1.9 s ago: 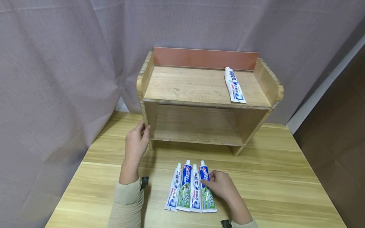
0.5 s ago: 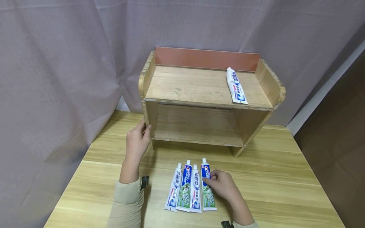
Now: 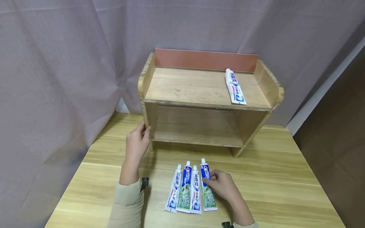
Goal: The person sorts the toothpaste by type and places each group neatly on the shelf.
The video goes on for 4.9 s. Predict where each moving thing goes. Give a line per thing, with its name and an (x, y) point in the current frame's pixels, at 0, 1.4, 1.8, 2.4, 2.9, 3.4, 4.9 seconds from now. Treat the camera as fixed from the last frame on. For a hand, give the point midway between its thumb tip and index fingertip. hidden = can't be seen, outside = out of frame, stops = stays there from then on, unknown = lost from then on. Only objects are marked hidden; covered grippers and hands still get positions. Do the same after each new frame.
blue and green Crest toothpaste tube: (208, 186) (208, 178) (208, 176) (209, 174) (210, 171) (211, 168) (212, 162)
right hand: (211, 178) (212, 170) (212, 169) (212, 168) (215, 164) (216, 162) (218, 155)

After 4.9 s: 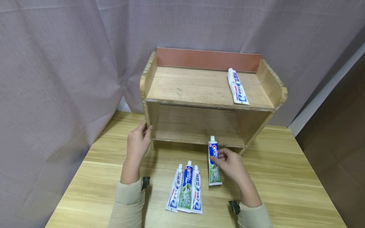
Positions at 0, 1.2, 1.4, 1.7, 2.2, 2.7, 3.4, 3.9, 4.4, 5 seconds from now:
blue and green Crest toothpaste tube: (214, 161) (216, 156) (217, 154) (217, 152) (218, 149) (219, 146) (220, 142) (222, 137) (223, 134) (222, 131)
right hand: (219, 156) (222, 150) (222, 149) (223, 148) (224, 143) (224, 141) (226, 136) (227, 132) (229, 128) (229, 125)

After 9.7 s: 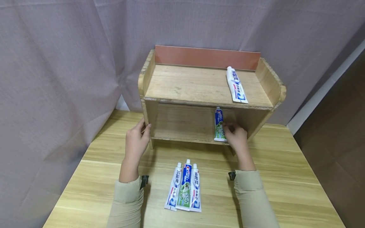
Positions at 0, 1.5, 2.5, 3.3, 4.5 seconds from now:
right hand: (230, 125) (232, 130) (234, 134) (237, 135) (217, 149)

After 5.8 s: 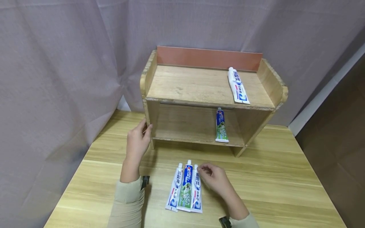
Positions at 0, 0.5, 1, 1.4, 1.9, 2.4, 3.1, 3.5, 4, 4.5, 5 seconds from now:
right hand: (204, 168) (203, 176) (202, 181) stops

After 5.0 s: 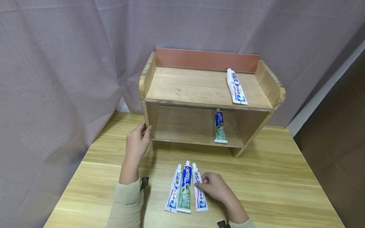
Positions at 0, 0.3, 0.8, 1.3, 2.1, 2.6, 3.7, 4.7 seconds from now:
white toothpaste tube with blue lettering: (198, 187) (200, 186) (200, 185) (199, 183) (199, 180) (198, 177) (196, 171) (196, 166)
right hand: (203, 183) (203, 181) (204, 181) (204, 179) (204, 176) (202, 173) (202, 168) (201, 163)

